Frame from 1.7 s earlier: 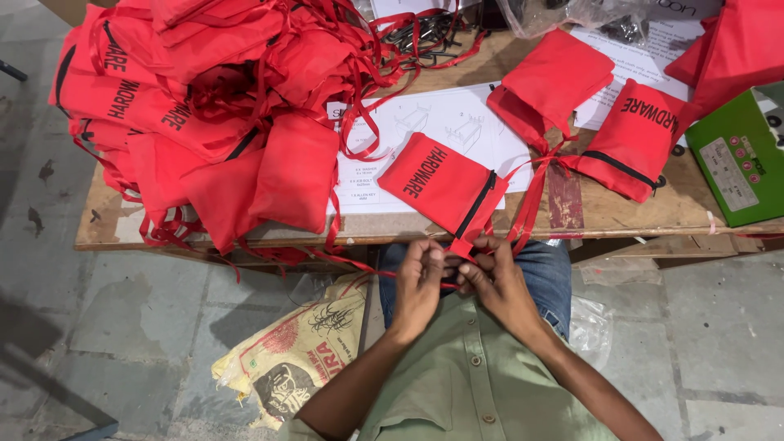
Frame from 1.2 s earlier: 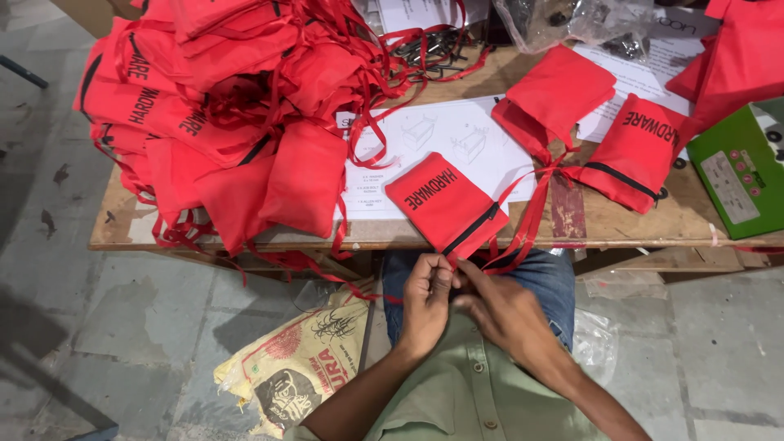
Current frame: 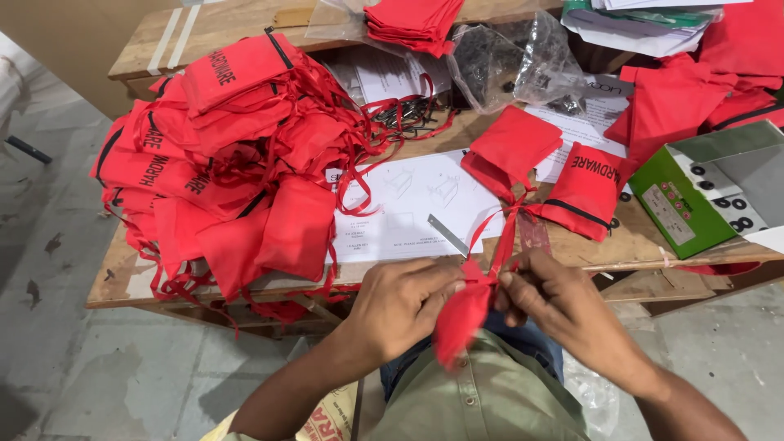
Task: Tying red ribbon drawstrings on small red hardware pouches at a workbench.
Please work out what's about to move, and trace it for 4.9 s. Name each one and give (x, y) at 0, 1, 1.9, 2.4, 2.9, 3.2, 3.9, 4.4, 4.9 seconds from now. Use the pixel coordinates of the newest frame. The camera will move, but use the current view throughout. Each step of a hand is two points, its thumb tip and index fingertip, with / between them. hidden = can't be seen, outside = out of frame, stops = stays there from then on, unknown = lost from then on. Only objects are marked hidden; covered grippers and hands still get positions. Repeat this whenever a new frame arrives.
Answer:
red HARDWARE zip pouch: (461, 318) (437, 314) (455, 305) (460, 301) (444, 301) (449, 300) (460, 314) (445, 300) (449, 303)
long red ribbon: (485, 279) (457, 280) (455, 282) (445, 273) (438, 266) (437, 270) (449, 286) (456, 293) (461, 291)
left hand: (453, 289)/(460, 276) (438, 258)/(451, 270) (455, 286)/(456, 278) (445, 279)/(444, 267) (440, 278)/(439, 260) (441, 279)/(440, 263) (435, 284)/(443, 285) (443, 293)/(450, 289) (436, 308)/(448, 289)
right hand: (508, 284)/(511, 290) (475, 301)/(472, 288) (466, 274)/(458, 265) (451, 264)/(442, 257) (445, 260)/(437, 260) (443, 262)/(436, 263) (466, 280)/(470, 266) (470, 294)/(470, 280) (486, 285)/(483, 286)

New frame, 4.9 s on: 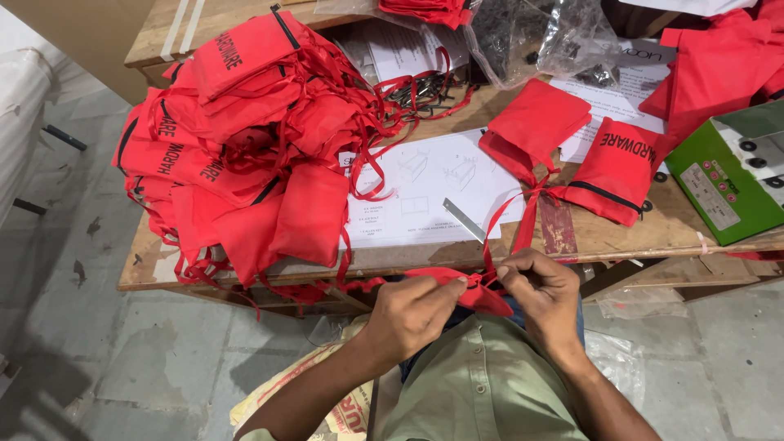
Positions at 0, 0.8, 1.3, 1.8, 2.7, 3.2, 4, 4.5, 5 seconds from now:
red HARDWARE zip pouch: (466, 293) (483, 307) (473, 288) (472, 297) (465, 298) (477, 297) (474, 300) (467, 299) (468, 298)
long red ribbon: (478, 281) (484, 283) (481, 281) (480, 281) (473, 288) (471, 282) (377, 290) (361, 303) (367, 303)
left hand: (451, 299)/(463, 281) (455, 296)/(466, 278) (458, 295)/(462, 277) (453, 295)/(453, 277) (470, 292)/(470, 277) (466, 293)/(465, 275) (476, 299)/(477, 289) (454, 277)/(458, 280) (469, 290)/(473, 291)
right hand: (505, 273)/(503, 273) (515, 275)/(508, 277) (509, 273)/(504, 274) (505, 275)/(504, 276) (485, 289)/(476, 274) (481, 277)/(476, 266) (483, 284)/(476, 285) (479, 291)/(481, 275) (479, 298)/(489, 281)

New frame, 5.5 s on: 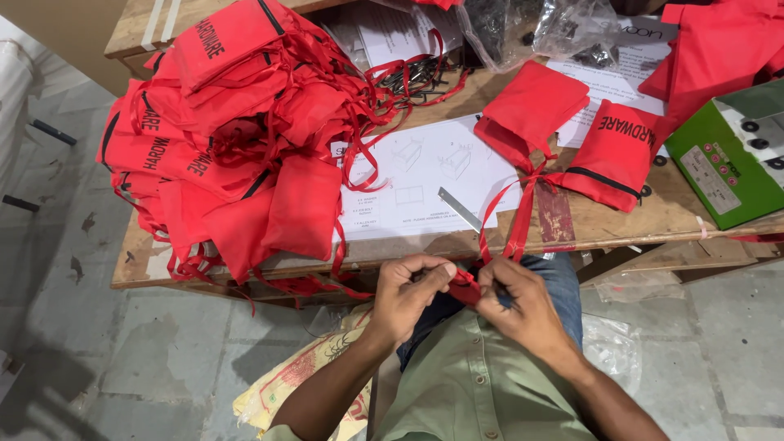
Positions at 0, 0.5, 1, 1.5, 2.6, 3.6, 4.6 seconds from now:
red HARDWARE zip pouch: (464, 288) (447, 245) (420, 97) (437, 125) stops
thin metal cutter blade: (459, 208) (459, 208) (452, 199) (465, 230) (461, 324) (488, 298) (414, 217)
long red ribbon: (458, 274) (357, 296) (422, 232) (444, 259) (483, 318) (482, 295) (297, 302)
left hand: (450, 271)/(454, 269) (454, 288)/(462, 285) (413, 259)/(417, 247) (443, 281)/(444, 259) (468, 329)/(479, 291) (468, 293)/(480, 285) (299, 354)/(273, 326)
right hand: (485, 300)/(491, 289) (501, 258)/(481, 226) (468, 224)/(465, 189) (495, 269)/(480, 242) (507, 327)/(502, 326) (522, 313)/(523, 305) (432, 222)/(426, 206)

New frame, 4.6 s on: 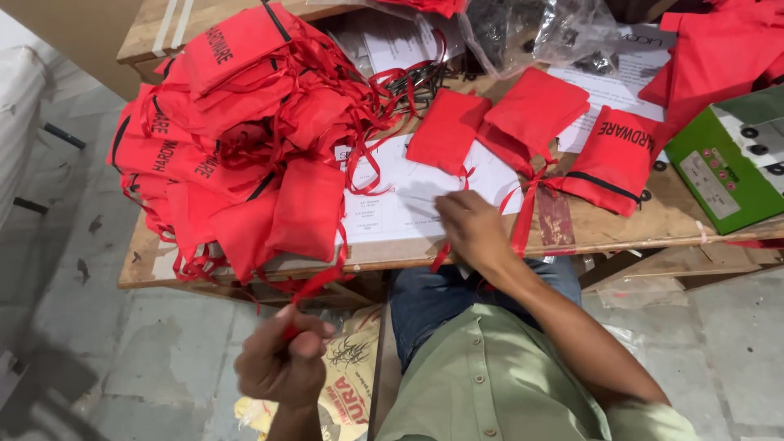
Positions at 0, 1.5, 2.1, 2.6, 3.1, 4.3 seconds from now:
red HARDWARE zip pouch: (710, 56) (769, 43) outside (448, 176) (456, 190) (456, 190)
thin metal cutter blade: (425, 212) (431, 196) (431, 196) (431, 196) hidden hidden
long red ribbon: (312, 287) (399, 253) (393, 259) (397, 266) (478, 273) (480, 307)
left hand: (313, 338)/(288, 309) (408, 284)/(408, 270) (410, 288)/(407, 273) (418, 294)/(416, 280) (463, 309)/(481, 294) (474, 311)/(476, 295)
right hand: (444, 218)/(438, 201) (733, 35)/(767, 38) outside (459, 206)/(450, 210) (484, 280)/(467, 280) (488, 320)/(481, 313)

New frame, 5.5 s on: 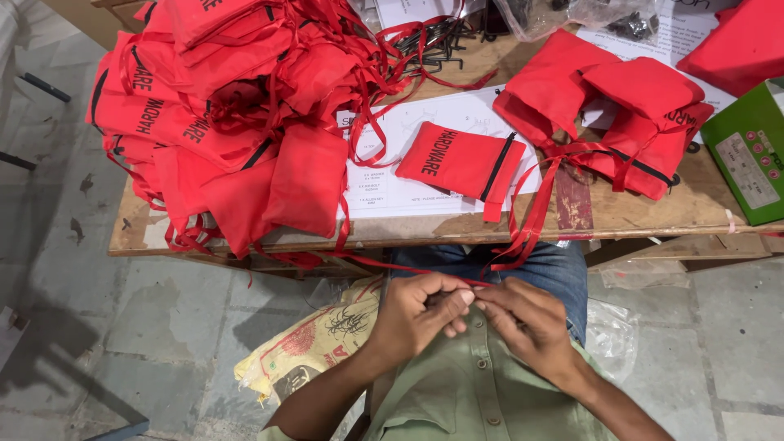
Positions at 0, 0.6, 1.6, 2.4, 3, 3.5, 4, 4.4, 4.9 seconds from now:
long red ribbon: (453, 279) (479, 297) (483, 299) (466, 276) (478, 275) stops
left hand: (465, 297)/(468, 293) (464, 310)/(468, 290) (467, 315)/(476, 296) (477, 233)/(470, 205) (488, 219)/(481, 205) (489, 219)/(482, 211) (491, 219)/(476, 207) (489, 222)/(478, 205) (484, 217)/(478, 206)
right hand: (483, 305)/(483, 290) (488, 306)/(485, 299) (494, 306)/(486, 299) (522, 267)/(516, 264) stops

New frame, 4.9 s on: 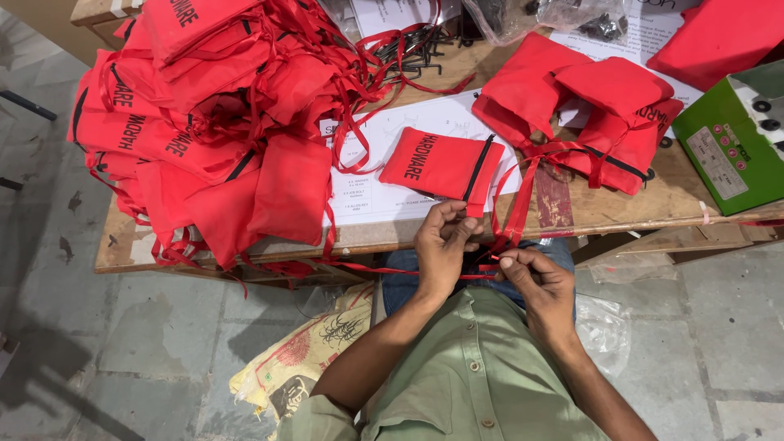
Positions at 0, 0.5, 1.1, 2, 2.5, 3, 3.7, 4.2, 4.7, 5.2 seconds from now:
red HARDWARE zip pouch: (441, 167) (440, 166) (442, 164) (444, 165) (442, 165) (442, 166) (442, 164) (438, 170) (430, 173) (419, 182)
long red ribbon: (470, 277) (471, 266) (475, 225) (479, 221) (478, 221) (478, 225) (468, 259) (386, 276) (451, 218) (450, 212)
left hand: (471, 218)/(465, 207) (469, 212)/(465, 206) (465, 215)/(466, 208) (465, 211)/(467, 211) (466, 211)/(466, 208) (473, 217)/(470, 205) (455, 221)/(461, 222) (470, 239)/(447, 208) (449, 220)/(455, 215) (453, 232)/(441, 208)
right hand: (509, 264)/(503, 258) (511, 247)/(504, 241) (485, 231)/(486, 218) (494, 217)/(494, 206) (490, 219)/(498, 184) (489, 218)/(494, 174) (473, 236)/(474, 193) (469, 220)/(461, 217) (459, 243)/(452, 222) (457, 199)/(450, 188)

